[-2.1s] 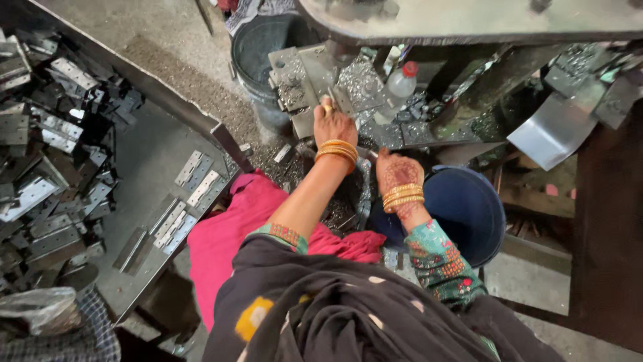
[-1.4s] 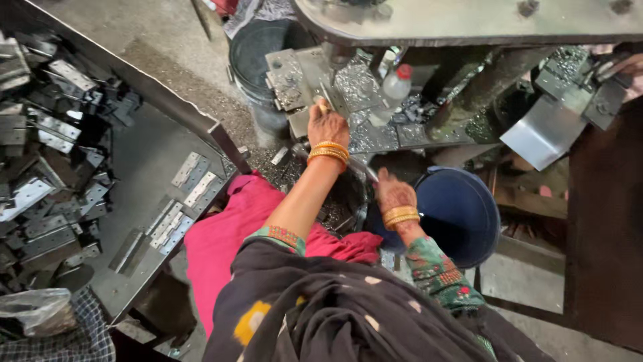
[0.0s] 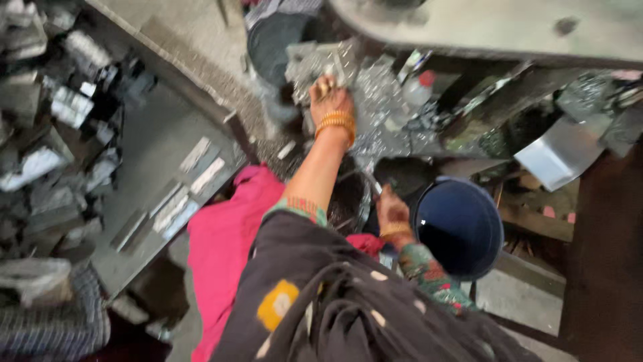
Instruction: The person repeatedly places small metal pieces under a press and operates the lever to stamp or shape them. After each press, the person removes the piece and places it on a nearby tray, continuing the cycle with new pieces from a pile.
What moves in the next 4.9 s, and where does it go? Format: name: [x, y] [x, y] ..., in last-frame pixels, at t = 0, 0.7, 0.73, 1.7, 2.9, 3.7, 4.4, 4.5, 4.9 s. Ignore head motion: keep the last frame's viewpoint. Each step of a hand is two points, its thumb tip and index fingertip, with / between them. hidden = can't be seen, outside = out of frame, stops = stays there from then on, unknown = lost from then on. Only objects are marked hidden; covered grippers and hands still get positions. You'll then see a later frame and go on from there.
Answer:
metal press lever: [370, 179] [377, 177] [377, 176] [383, 170] [368, 171] [370, 158] [366, 161] [367, 168] [371, 168]
steel hinge: [170, 206] [185, 194] [184, 196] [173, 197] [156, 197] [361, 181] [344, 102] [344, 100] [336, 88]
left hand: [342, 96]/[339, 89] [195, 201]/[169, 184] [194, 202]/[169, 185] [185, 193]/[154, 188] [161, 203]/[144, 203] [349, 165]/[351, 154] [340, 123]/[336, 119] [339, 120]/[335, 116] [338, 114]/[335, 102]
right hand: [380, 193]/[387, 191] [394, 194]/[401, 189] [392, 195]/[399, 189] [394, 202]/[410, 186] [390, 200]/[396, 188] [370, 176]/[375, 163] [388, 178]/[390, 176] [384, 189]/[388, 182] [390, 193]/[392, 188]

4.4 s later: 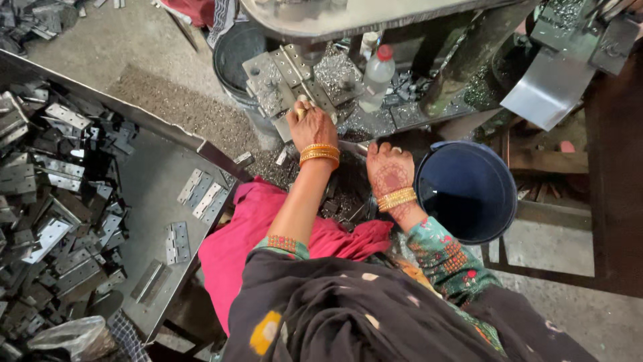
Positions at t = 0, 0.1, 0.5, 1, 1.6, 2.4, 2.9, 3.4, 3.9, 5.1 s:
metal press lever: [354, 149] [357, 155] [363, 153] [368, 162] [358, 166] [354, 146] [359, 148] [365, 162] [368, 156] [364, 162]
steel hinge: [313, 99] [313, 96] [304, 86] [300, 79] [291, 65] hidden hidden hidden hidden hidden
steel hinge: hidden hidden hidden hidden hidden [323, 101] [320, 102] [317, 97] [305, 88] [296, 78]
left hand: [319, 119]/[314, 115] [316, 116]/[312, 113] [315, 109]/[309, 98] [309, 103]/[302, 92] [304, 98]/[300, 88] [328, 109]/[322, 102] [323, 115]/[319, 115] [324, 117]/[320, 121] [321, 113]/[319, 120] [312, 106]/[303, 94]
right hand: [379, 160]/[381, 157] [380, 171]/[382, 163] [388, 173]/[389, 167] [388, 179]/[388, 167] [384, 181]/[385, 173] [377, 152]/[378, 147] [381, 152]/[382, 149] [386, 173]/[386, 166] [380, 172]/[385, 169] [378, 182]/[384, 175]

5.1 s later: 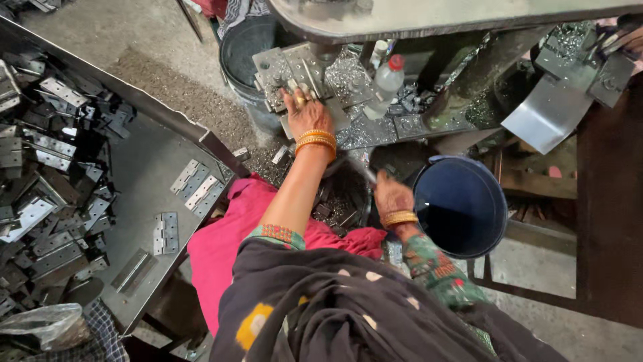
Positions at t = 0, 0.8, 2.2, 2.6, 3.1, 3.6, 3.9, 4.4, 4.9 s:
steel hinge: [304, 78] [297, 71] [301, 64] [301, 64] [301, 64] [301, 64] [301, 64] [301, 64] hidden
steel hinge: [166, 232] [166, 232] [176, 231] [330, 111] [313, 107] [314, 96] [312, 92] [310, 85] [308, 78]
left hand: [316, 108]/[308, 95] [306, 115]/[297, 100] [174, 224]/[167, 219] [330, 129]/[326, 126] [331, 127]/[325, 118] [333, 119]/[323, 117] [331, 119]/[320, 109] [321, 109]/[314, 101] [317, 111]/[311, 95]
right hand: [374, 190]/[381, 183] [380, 191]/[386, 177] [386, 185]/[389, 179] [378, 190]/[379, 181] [380, 174]/[381, 167] [381, 173]/[383, 168] [381, 182]/[382, 176] [381, 186]/[383, 178] [380, 186]/[386, 180]

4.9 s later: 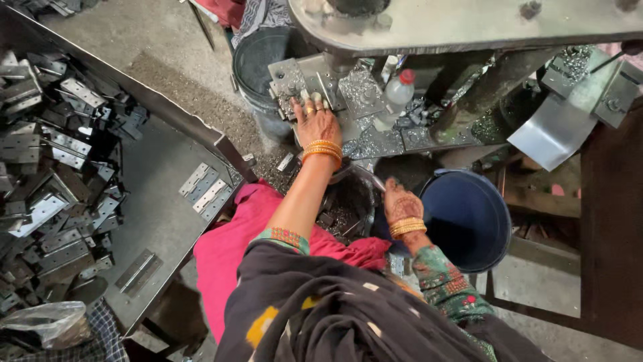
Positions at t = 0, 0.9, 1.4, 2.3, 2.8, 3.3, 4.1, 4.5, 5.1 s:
metal press lever: [370, 178] [373, 170] [377, 168] [368, 187] [368, 187] [369, 177] [384, 164] [381, 162] [386, 162]
steel hinge: [348, 127] [326, 101] [333, 94] [327, 106] [326, 102] [318, 86] hidden hidden hidden
steel hinge: [199, 183] [199, 183] [199, 183] [199, 183] [199, 183] [199, 183] [199, 183] [210, 175] [208, 182]
left hand: [326, 120]/[321, 105] [337, 123]/[331, 108] [341, 110]/[339, 106] [338, 123]/[329, 109] [332, 116]/[326, 107] [326, 120]/[322, 112] [296, 152]/[292, 135] [225, 190]/[199, 169] [223, 185]/[207, 183]
right hand: [386, 197]/[391, 191] [387, 188]/[393, 178] [381, 181]/[391, 172] [368, 195]/[377, 197] [369, 197]/[381, 201] [376, 196]/[389, 197] [392, 174]/[403, 165] [407, 166]/[418, 165] [412, 165]/[423, 166]

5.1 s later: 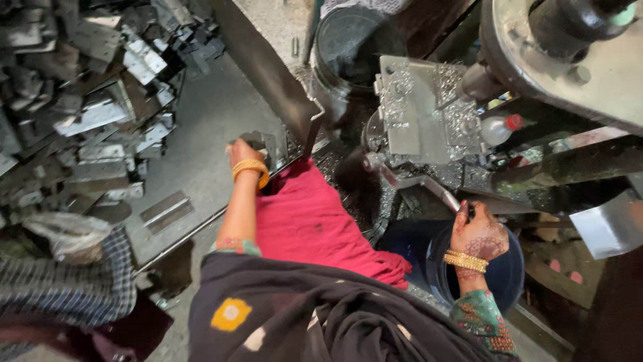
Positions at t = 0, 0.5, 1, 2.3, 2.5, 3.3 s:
metal press lever: [438, 189] [426, 186] [418, 187] [404, 199] stops
steel hinge: [255, 143] [315, 157] [421, 136] [413, 99] [412, 98] [408, 84]
left hand: [262, 148]/[246, 140] [291, 148]/[296, 135] [403, 155]/[400, 142] [397, 122]/[396, 106] [394, 125]/[391, 108] [391, 123]/[391, 104]
right hand: [464, 203]/[474, 207] [435, 200]/[448, 204] [426, 203]/[434, 201] [406, 215]/[415, 218] [402, 214]/[412, 216] [404, 212]/[415, 213]

